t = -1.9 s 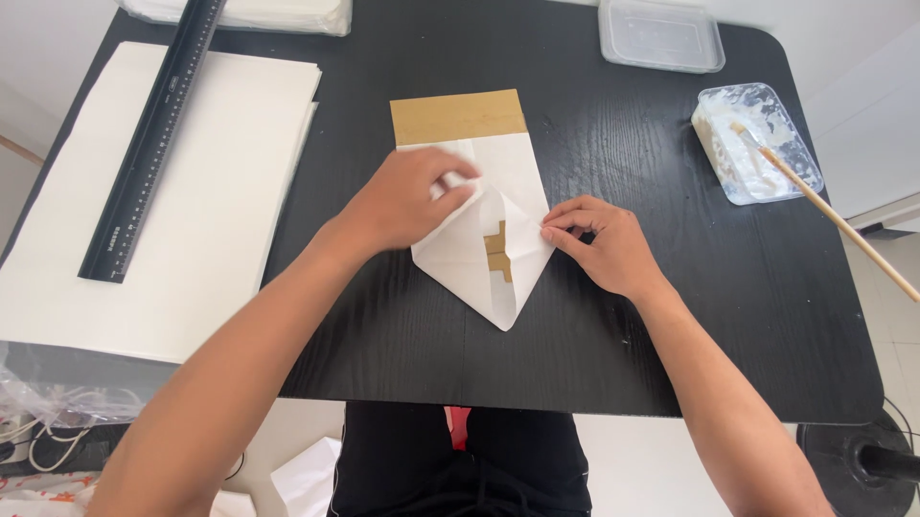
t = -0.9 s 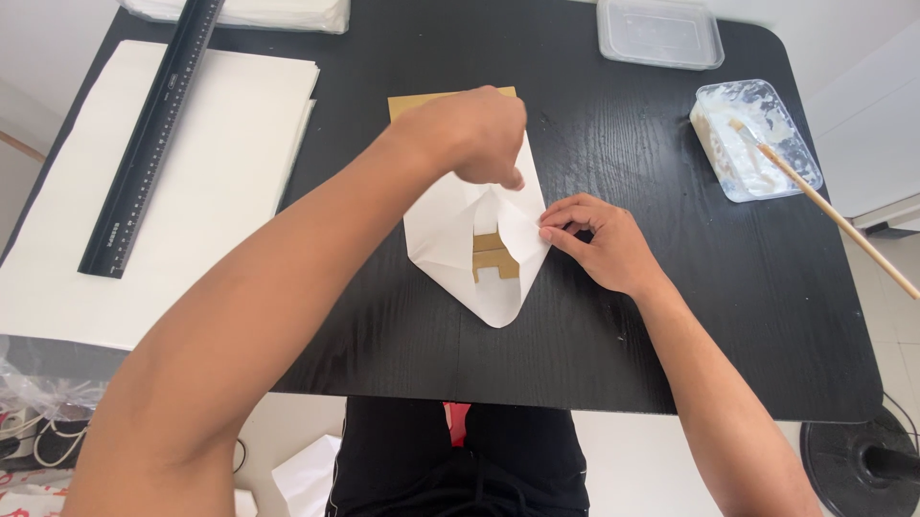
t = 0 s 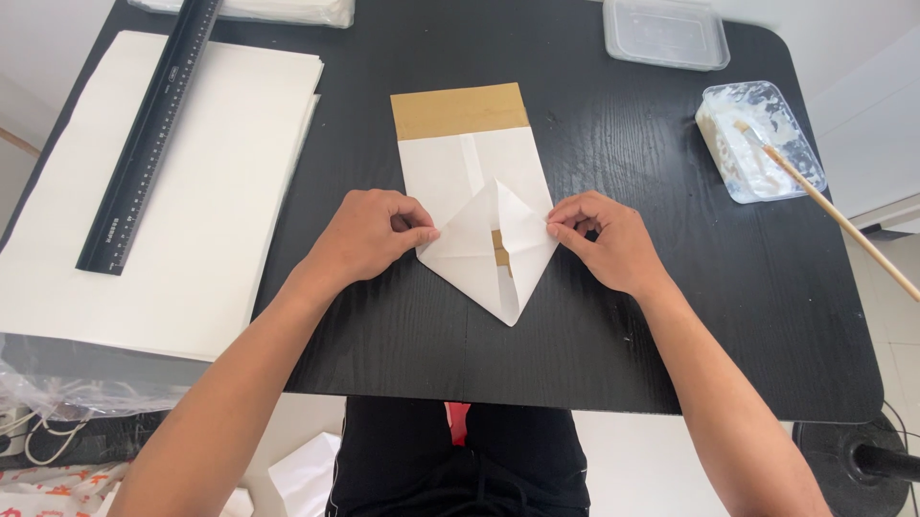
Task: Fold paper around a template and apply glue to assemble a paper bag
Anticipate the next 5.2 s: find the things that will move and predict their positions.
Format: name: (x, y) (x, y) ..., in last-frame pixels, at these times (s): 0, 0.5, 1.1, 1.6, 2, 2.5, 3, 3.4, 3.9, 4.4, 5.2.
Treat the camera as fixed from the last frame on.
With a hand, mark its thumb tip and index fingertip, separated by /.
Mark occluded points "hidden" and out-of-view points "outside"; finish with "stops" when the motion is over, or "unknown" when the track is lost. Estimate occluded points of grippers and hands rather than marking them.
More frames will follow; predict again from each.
left hand: (429, 234)/(432, 232) (427, 233)/(431, 229) (430, 231)/(436, 228) (435, 227)/(441, 231) (432, 213)/(435, 241) (432, 216)/(436, 247) (433, 221)/(435, 245) (429, 224)/(433, 240) stops
right hand: (553, 229)/(550, 220) (559, 232)/(548, 227) (564, 246)/(548, 232) (498, 291)/(495, 237) (451, 272)/(462, 252) (439, 287)/(452, 261) (453, 284)/(465, 250) (459, 279)/(479, 227) (442, 287)/(453, 242) (452, 281)/(470, 227) (476, 328)/(512, 217)

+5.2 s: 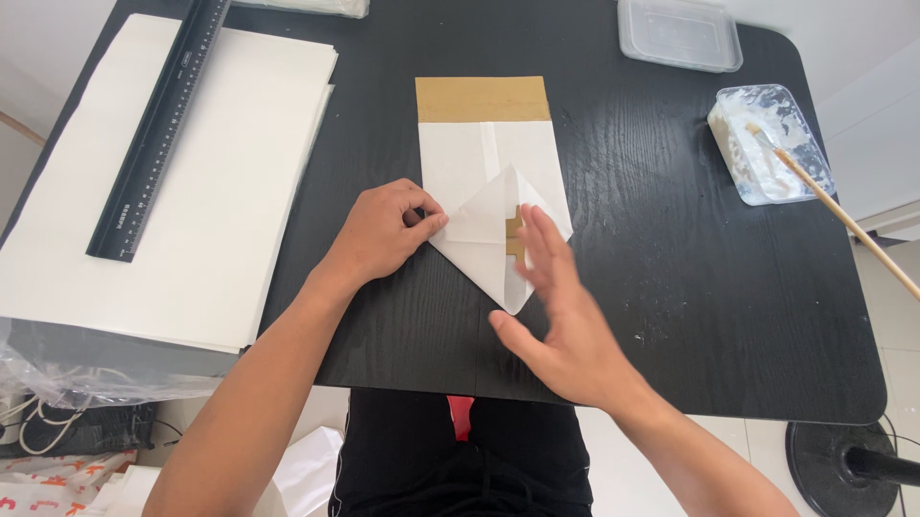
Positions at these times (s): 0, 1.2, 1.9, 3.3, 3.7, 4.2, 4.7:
left hand: (440, 216)/(441, 221) (440, 217)/(438, 217) (438, 216)/(438, 217) (439, 217)/(441, 219) (439, 218)/(441, 219) (439, 209)/(442, 202) (556, 207)/(549, 193)
right hand: (497, 321)/(536, 211) (565, 302)/(538, 289) (549, 304)/(526, 317) (501, 357)/(505, 317) (568, 231)/(559, 207) (561, 221)/(558, 211) (562, 222)/(559, 212)

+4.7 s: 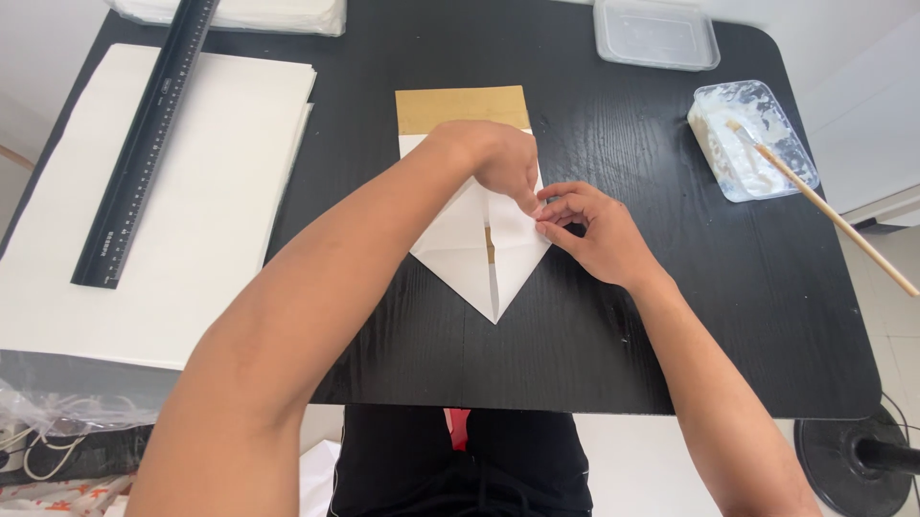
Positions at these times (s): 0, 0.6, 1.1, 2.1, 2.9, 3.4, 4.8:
left hand: (533, 214)/(528, 201) (505, 190)/(494, 166) (510, 153)/(487, 151) (483, 152)/(487, 182) (484, 185)/(495, 189) stops
right hand: (541, 229)/(538, 218) (542, 227)/(537, 226) (542, 228)/(536, 225) (555, 206)/(544, 186) (500, 203)/(493, 159) (496, 202)/(488, 163) (495, 192)/(491, 158)

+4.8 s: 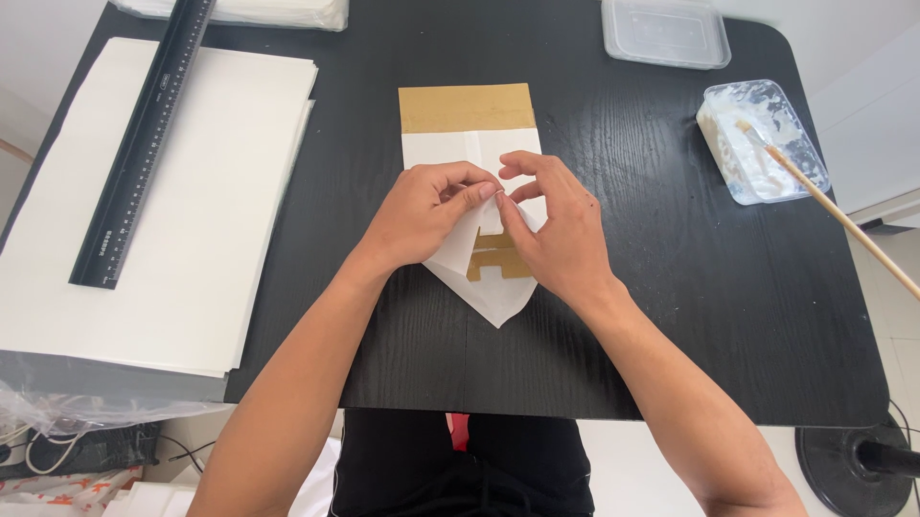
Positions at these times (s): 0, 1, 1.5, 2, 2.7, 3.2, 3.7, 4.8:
left hand: (493, 185)/(504, 190) (498, 189)/(505, 191) (458, 196)/(468, 190) (420, 238)/(426, 233) (421, 244)/(426, 233) (420, 246)/(425, 235) stops
right hand: (505, 195)/(501, 160) (502, 195)/(501, 159) (504, 194)/(502, 173) (500, 197)/(502, 179) (538, 165)/(509, 175) (575, 153)/(549, 173) (541, 172)/(534, 168) (464, 199)/(467, 186)

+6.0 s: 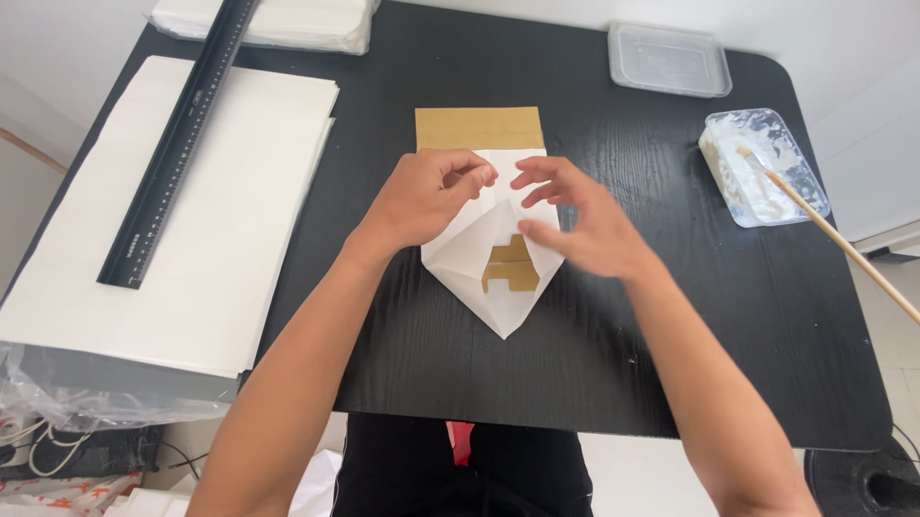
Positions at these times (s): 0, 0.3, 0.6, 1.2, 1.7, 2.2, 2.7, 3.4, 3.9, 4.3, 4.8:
left hand: (486, 174)/(497, 178) (490, 180)/(502, 197) (498, 182)/(507, 202) (495, 181)/(497, 202) (506, 197)/(504, 184) (508, 199)/(509, 194) (506, 199)/(510, 198) (498, 188)/(505, 191) (438, 250)/(446, 247) (434, 247)/(442, 240) (434, 247)/(442, 241)
right hand: (520, 234)/(518, 166) (508, 235)/(509, 164) (514, 206)/(512, 161) (508, 203)/(509, 175) (508, 203)/(509, 173) (507, 202)/(510, 173) (505, 208)/(502, 176) (512, 199)/(511, 175) (570, 238)/(562, 238) (563, 244)/(559, 241) (553, 238)/(548, 234)

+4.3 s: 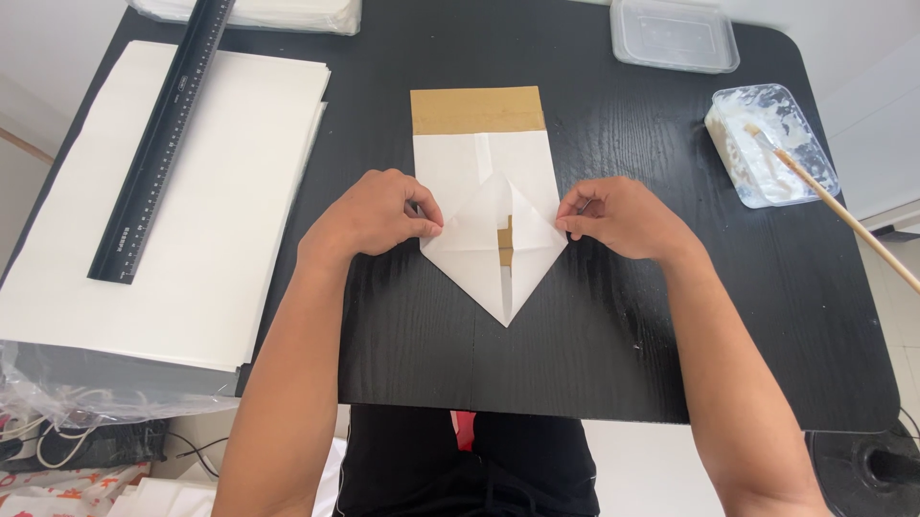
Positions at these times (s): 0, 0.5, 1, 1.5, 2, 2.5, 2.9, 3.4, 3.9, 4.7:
left hand: (432, 233)/(440, 226) (431, 233)/(439, 226) (435, 228)/(442, 217) (554, 174)/(547, 176) (523, 198)/(522, 187) (508, 178)/(491, 148) (512, 166)/(501, 154) (447, 223)/(449, 218) (438, 232)/(444, 227) (436, 235)/(444, 231)
right hand: (564, 228)/(560, 224) (554, 221)/(549, 217) (546, 223)/(543, 220) (544, 223)/(543, 217) (546, 223)/(542, 221) (542, 218)/(544, 229) (544, 217)/(544, 229) (548, 221)/(544, 219) (544, 183)/(538, 175) (453, 226)/(458, 223)

